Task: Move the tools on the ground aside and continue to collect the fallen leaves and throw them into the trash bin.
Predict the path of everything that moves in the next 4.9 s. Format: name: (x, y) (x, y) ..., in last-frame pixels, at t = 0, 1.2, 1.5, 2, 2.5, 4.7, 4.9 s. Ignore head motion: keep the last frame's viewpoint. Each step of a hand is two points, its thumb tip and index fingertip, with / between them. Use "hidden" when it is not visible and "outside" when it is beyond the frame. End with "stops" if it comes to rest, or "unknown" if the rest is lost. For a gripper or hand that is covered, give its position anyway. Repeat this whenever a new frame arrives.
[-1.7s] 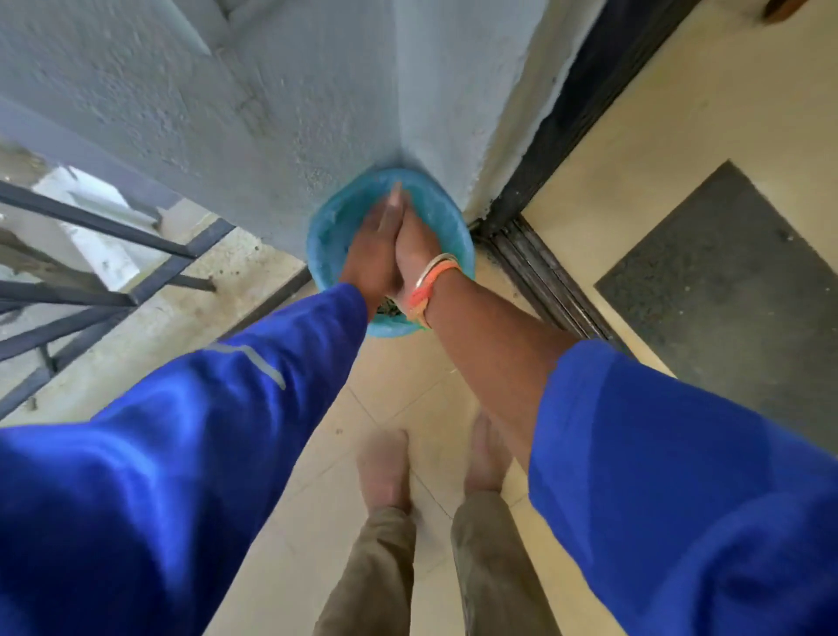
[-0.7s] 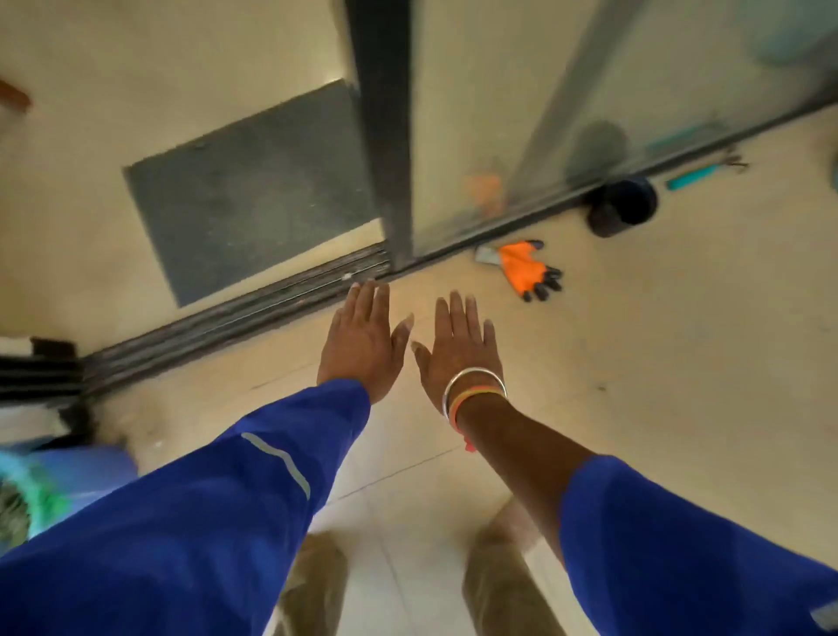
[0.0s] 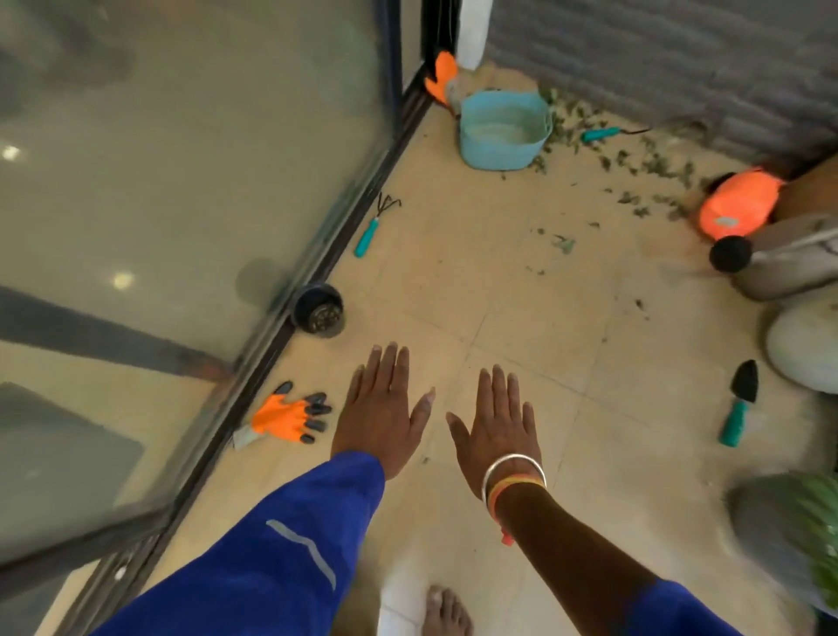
light blue plastic basket: (504, 130) (504, 130) (504, 130) (504, 130) (508, 62) (436, 161) (436, 161)
large bunch of dry green leaves: (589, 138) (589, 138) (589, 138) (589, 138) (589, 138) (543, 123) (542, 115)
left hand: (429, 386)/(400, 336) (424, 250)/(412, 233) (441, 235)/(426, 222) (484, 143)/(460, 135) (454, 130)/(449, 130) (443, 70)/(431, 66) (429, 77)/(425, 73)
right hand: (455, 405)/(490, 363) (410, 322)/(406, 288) (462, 249)/(481, 228) (519, 164)/(526, 171) (529, 140)/(532, 134) (458, 116)/(466, 103) (453, 118)/(463, 100)

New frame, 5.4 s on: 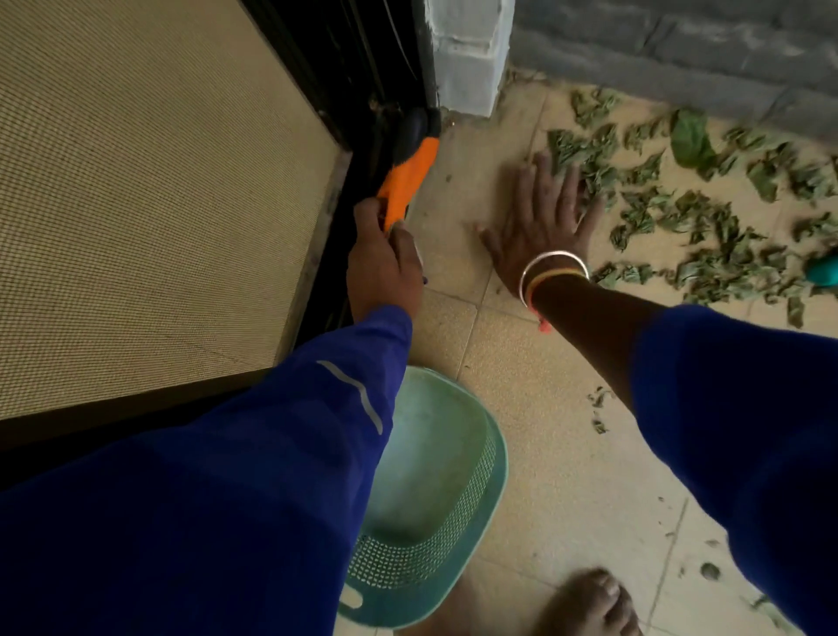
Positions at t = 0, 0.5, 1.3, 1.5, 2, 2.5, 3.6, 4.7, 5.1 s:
orange gardening glove: (409, 170) (414, 205) (464, 167) stops
teal-handled weeder: (824, 270) (824, 270) (824, 270) (824, 270) outside outside (643, 153) (666, 162) (666, 162)
large bunch of dry green leaves: (687, 216) (694, 203) (713, 261) (717, 264) (731, 273) (766, 318) (711, 325) outside outside
left hand: (393, 223)/(381, 208) (381, 245)/(362, 239) (650, 190)/(635, 136) (716, 179)/(696, 119) (761, 198)/(787, 145) (835, 307)/outside (589, 257)/(578, 190) (742, 234)/(742, 172) outside
right hand: (478, 230)/(515, 175) (434, 246)/(431, 193) (773, 242)/(837, 198) (816, 232)/outside outside outside (702, 157)/(670, 130) (747, 241)/(786, 199) outside

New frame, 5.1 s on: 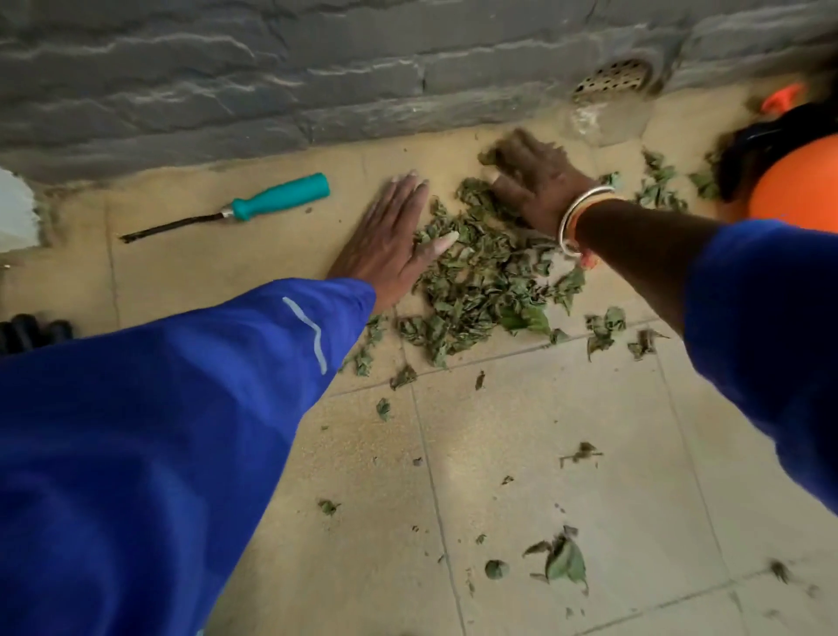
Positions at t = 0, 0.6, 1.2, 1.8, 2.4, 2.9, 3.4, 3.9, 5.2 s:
large bunch of dry green leaves: (482, 275) (481, 307) (476, 317) (494, 270) hidden hidden hidden hidden hidden
left hand: (445, 241)/(422, 187) (475, 259)/(465, 214) (476, 281)/(461, 253) (505, 200)/(515, 187) unknown
right hand: (487, 175)/(500, 150) (528, 255)/(521, 223) (486, 292)/(490, 259) (503, 221)/(506, 192) unknown

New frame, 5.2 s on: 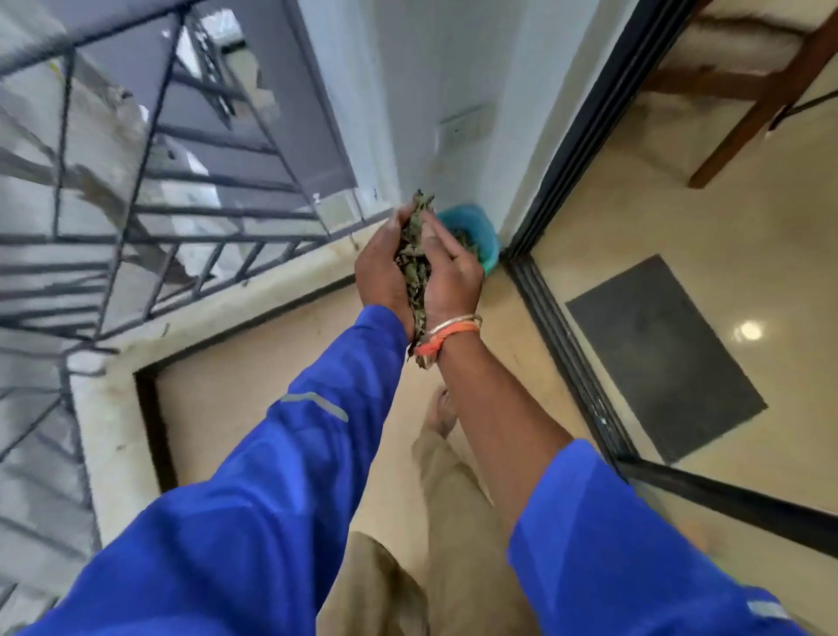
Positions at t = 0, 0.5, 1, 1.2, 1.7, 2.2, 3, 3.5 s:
large bunch of dry green leaves: (415, 266) (458, 225) (464, 236) (462, 244) stops
left hand: (402, 223)/(415, 211) (453, 208)/(462, 204) (463, 213)/(469, 217) (437, 278)/(440, 287) (399, 329)/(396, 323) (414, 293)/(415, 291) (463, 238)/(466, 248) (457, 320)/(455, 323)
right hand: (424, 237)/(423, 218) (466, 213)/(468, 205) (471, 229)/(472, 225) (475, 228)/(475, 223) (469, 243)/(469, 241) (467, 238)/(464, 234) (503, 239)/(490, 235) (478, 310)/(475, 310)

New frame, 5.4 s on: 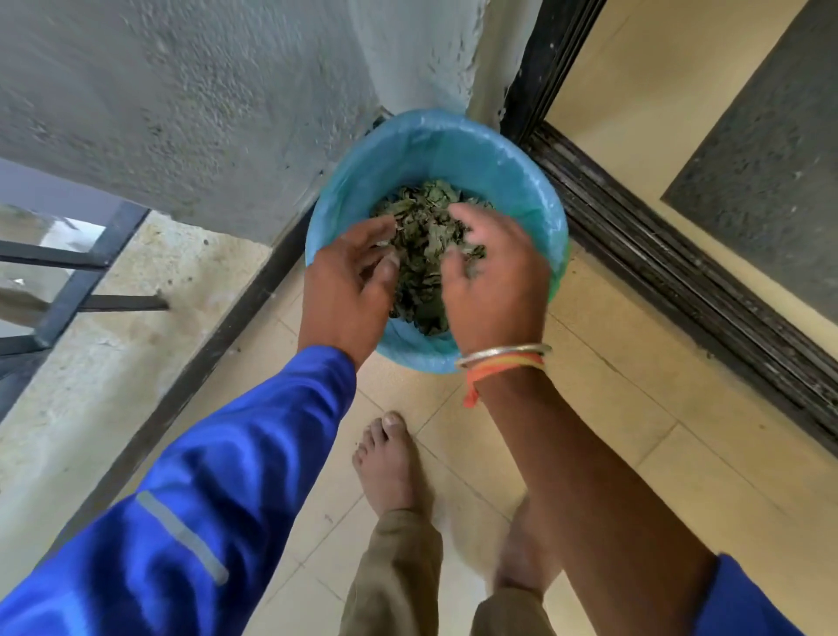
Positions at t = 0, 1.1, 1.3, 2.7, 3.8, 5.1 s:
left hand: (387, 255)/(389, 222) (485, 341)/(491, 326) (477, 274)/(464, 242) (410, 295)/(393, 214) unknown
right hand: (455, 244)/(461, 195) (485, 284)/(488, 266) (491, 262)/(502, 219) (442, 304)/(490, 225) unknown

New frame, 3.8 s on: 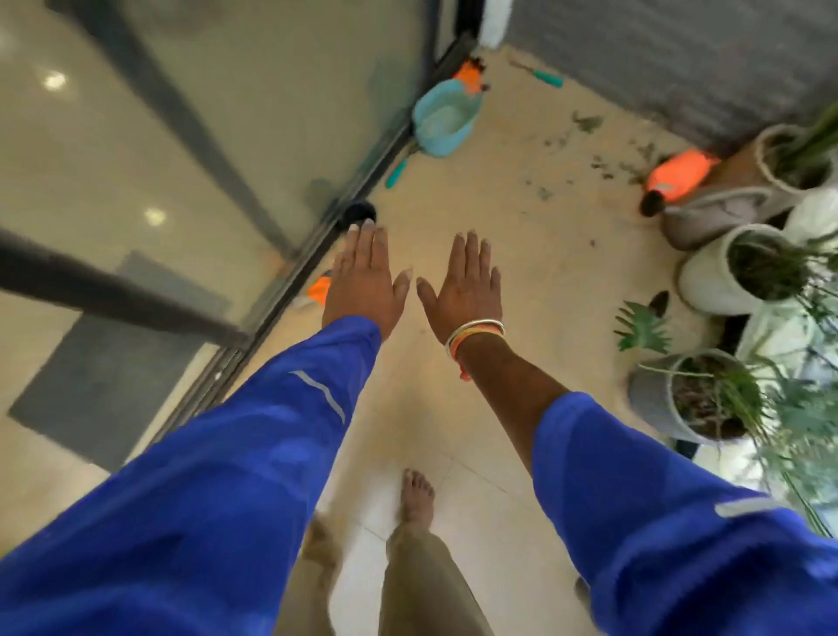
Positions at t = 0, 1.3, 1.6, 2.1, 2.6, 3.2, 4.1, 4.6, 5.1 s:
small scattered green leaves: (543, 193) (543, 193) (543, 193) (543, 193) (543, 193) (558, 188) (569, 172) (570, 169) (565, 165)
left hand: (405, 267)/(375, 225) (647, 136)/(653, 118) (612, 201)/(624, 190) (567, 215)/(577, 208) (551, 172)/(554, 163) (556, 191)/(558, 185) (526, 160)/(520, 149) (521, 149)/(504, 141) (558, 148)/(554, 133)
right hand: (425, 276)/(466, 234) (649, 143)/(667, 154) (603, 213)/(623, 221) (575, 219)/(592, 231) (561, 217)/(584, 222) (538, 193)/(556, 192) (532, 179)/(543, 164) (532, 149)/(546, 140) (552, 180)/(577, 190)

